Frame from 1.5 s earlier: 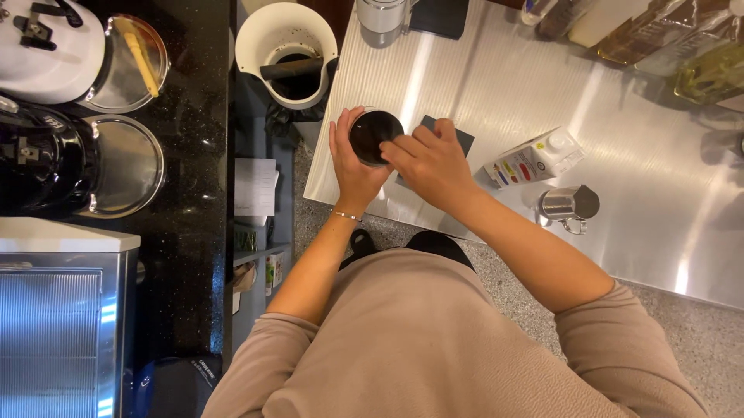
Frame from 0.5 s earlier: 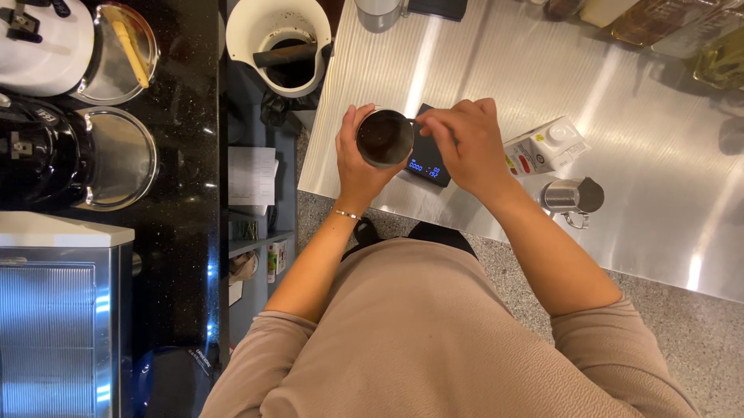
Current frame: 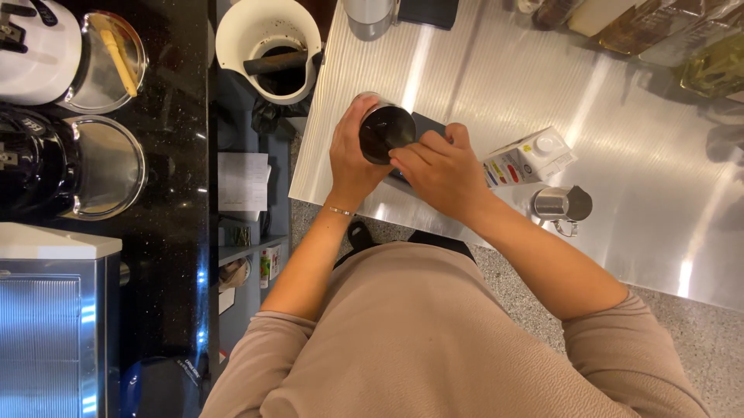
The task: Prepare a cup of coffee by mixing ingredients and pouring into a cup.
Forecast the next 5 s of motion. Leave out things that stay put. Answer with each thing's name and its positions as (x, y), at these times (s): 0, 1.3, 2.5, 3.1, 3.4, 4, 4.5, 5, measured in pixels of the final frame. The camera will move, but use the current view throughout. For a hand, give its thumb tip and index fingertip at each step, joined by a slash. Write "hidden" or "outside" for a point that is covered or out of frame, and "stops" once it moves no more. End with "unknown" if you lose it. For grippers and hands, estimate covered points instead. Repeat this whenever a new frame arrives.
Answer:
stainless steel mixing cup: (386, 132) (370, 137) (367, 140) (368, 136) (368, 134) (378, 147) (381, 150) (388, 155)
small metal spoon: (389, 147) (376, 135) (364, 143) (363, 148) (373, 151) (394, 153) (400, 146) (401, 159)
left hand: (407, 145)/(359, 101) (397, 151)/(332, 100) (395, 156)/(332, 106) (393, 147)/(331, 101) (397, 152)/(332, 98) (404, 162)/(345, 114) (407, 166)/(353, 117) (411, 171)/(364, 121)
right hand: (395, 162)/(402, 159) (380, 151)/(391, 148) (375, 161)/(376, 155) (378, 165)/(377, 161) (382, 162)/(389, 160) (389, 158)/(393, 150) (398, 150)/(397, 145) (411, 164)/(406, 160)

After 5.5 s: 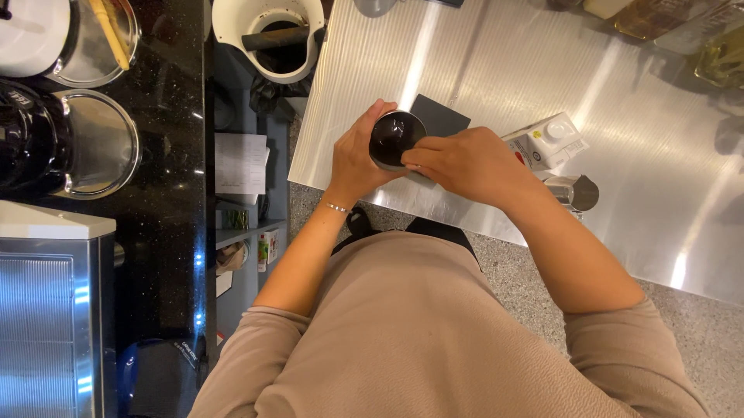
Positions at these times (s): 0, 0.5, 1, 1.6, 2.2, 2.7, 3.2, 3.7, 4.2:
stainless steel mixing cup: (398, 139) (398, 140) (402, 139) (396, 140) (391, 126) (389, 130) (392, 128) (389, 132) (389, 135)
small metal spoon: (405, 153) (405, 146) (405, 152) (403, 154) (404, 136) (401, 148) (405, 134) (397, 134) (390, 148)
left hand: (419, 165)/(378, 100) (413, 166)/(383, 93) (420, 171)/(389, 94) (409, 169)/(382, 97) (410, 150)/(369, 69) (399, 158)/(371, 75) (410, 152)/(365, 75) (414, 151)/(358, 92) (416, 157)/(354, 95)
right hand: (418, 172)/(411, 166) (422, 166)/(414, 157) (418, 173)/(412, 164) (413, 172)/(410, 163) (437, 162)/(420, 156) (432, 164)/(416, 157) (426, 156)/(417, 145) (412, 156)/(404, 147) (408, 165)/(403, 160)

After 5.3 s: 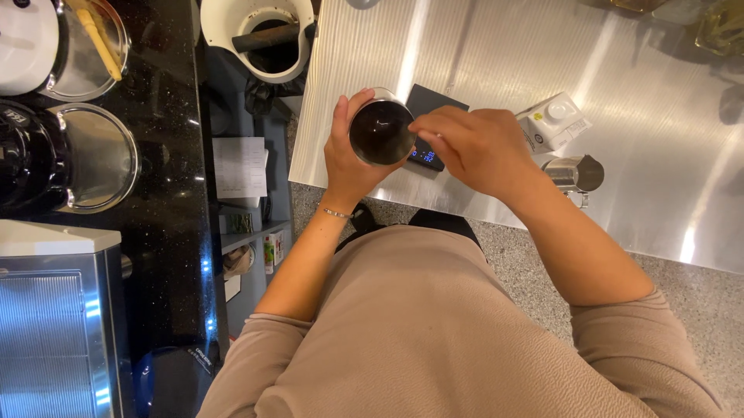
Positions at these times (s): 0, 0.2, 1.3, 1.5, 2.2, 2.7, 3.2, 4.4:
stainless steel mixing cup: (381, 130) (384, 131) (393, 130) (400, 129) (400, 123) (389, 86) (395, 104) (454, 110)
small metal spoon: (406, 128) (396, 137) (410, 143) (412, 148) (406, 128) (391, 97) (410, 120) hidden
left hand: (413, 146)/(341, 98) (412, 148)/(344, 101) (417, 154)/(367, 90) (419, 155)/(376, 89) (419, 151)/(381, 82) (414, 106)/(355, 46) (418, 127)/(365, 60) (429, 150)/(414, 71)
right hand: (421, 140)/(417, 134) (411, 144)/(411, 140) (419, 153)/(416, 146) (417, 159)/(415, 151) (421, 148)/(415, 135) (414, 126)/(397, 110) (418, 131)/(412, 119) (454, 174)/(456, 158)

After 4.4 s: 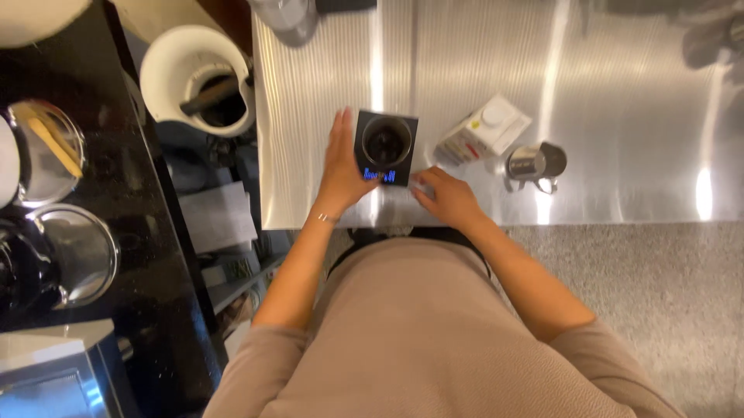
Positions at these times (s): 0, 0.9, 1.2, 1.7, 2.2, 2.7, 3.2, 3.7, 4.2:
translucent plastic squeeze bottle: hidden outside outside outside (331, 103) (313, 146) (292, 129) (294, 100) (299, 90)
left hand: (384, 176)/(346, 109) (501, 14)/outside (481, 21)/outside (472, 93)/(438, 18) (353, 126)/(308, 58) (335, 175)/(319, 106) (318, 160)/(331, 103) (321, 112)/(343, 97) (325, 110)/(339, 102)
right hand: (414, 192)/(414, 176) outside outside (516, 20)/outside (410, 64)/(414, 41) (387, 114)/(386, 111) (400, 122)/(404, 117) (406, 127)/(410, 120) (404, 132)/(408, 126)

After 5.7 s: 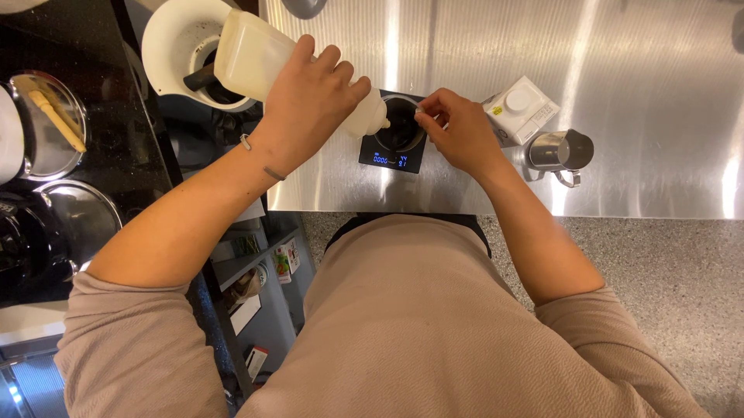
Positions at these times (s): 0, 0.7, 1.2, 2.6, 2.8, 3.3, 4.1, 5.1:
stainless steel mixing cup: (399, 125) (399, 125) (399, 125) (399, 125) (399, 125) (399, 125) (397, 139) (356, 169)
small metal spoon: hidden hidden hidden hidden hidden (411, 125) (405, 145) (369, 175)
translucent plastic squeeze bottle: (298, 77) (296, 89) (297, 95) (315, 113) (322, 106) (316, 97) stops
left hand: (340, 95)/(345, 88) (328, 95)/(348, 76) (320, 98)/(344, 80) (333, 141)/(329, 73) (336, 132)/(310, 72) (342, 123)/(290, 80) (410, 161)/(385, 115) (377, 181)/(337, 143)
right hand: (417, 116)/(422, 113) (420, 110)/(417, 103) (417, 110)/(417, 105) (404, 96)/(400, 98) (421, 120)/(413, 101) (404, 132)/(411, 129) (415, 145)/(413, 141) (392, 183)/(381, 177)

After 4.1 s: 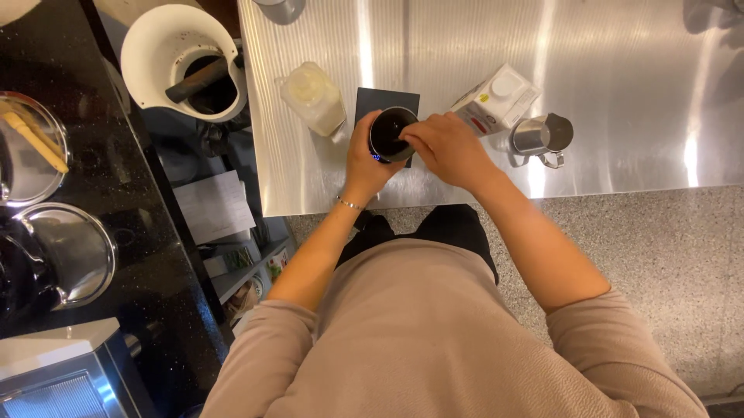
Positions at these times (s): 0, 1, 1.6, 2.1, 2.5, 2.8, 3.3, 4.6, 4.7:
stainless steel mixing cup: (393, 134) (361, 159) (339, 160) (363, 165) (378, 160) (383, 160) (386, 152) (387, 162) (386, 161)
small metal spoon: (401, 138) (371, 169) (343, 180) (367, 174) (383, 173) (384, 171) (405, 190) (389, 182) (383, 172)
left hand: (405, 155)/(378, 112) (377, 176)/(337, 140) (353, 174)/(309, 145) (376, 184)/(339, 146) (389, 182)/(356, 140) (394, 182)/(362, 139) (393, 174)/(364, 131) (396, 188)/(371, 140) (395, 188)/(373, 140)
right hand: (411, 137)/(409, 134) (393, 175)/(383, 170) (363, 188)/(356, 185) (380, 184)/(373, 179) (395, 186)/(393, 184) (398, 189)/(398, 187) (402, 196)/(404, 187) (398, 190)/(393, 185) (398, 185)/(392, 179)

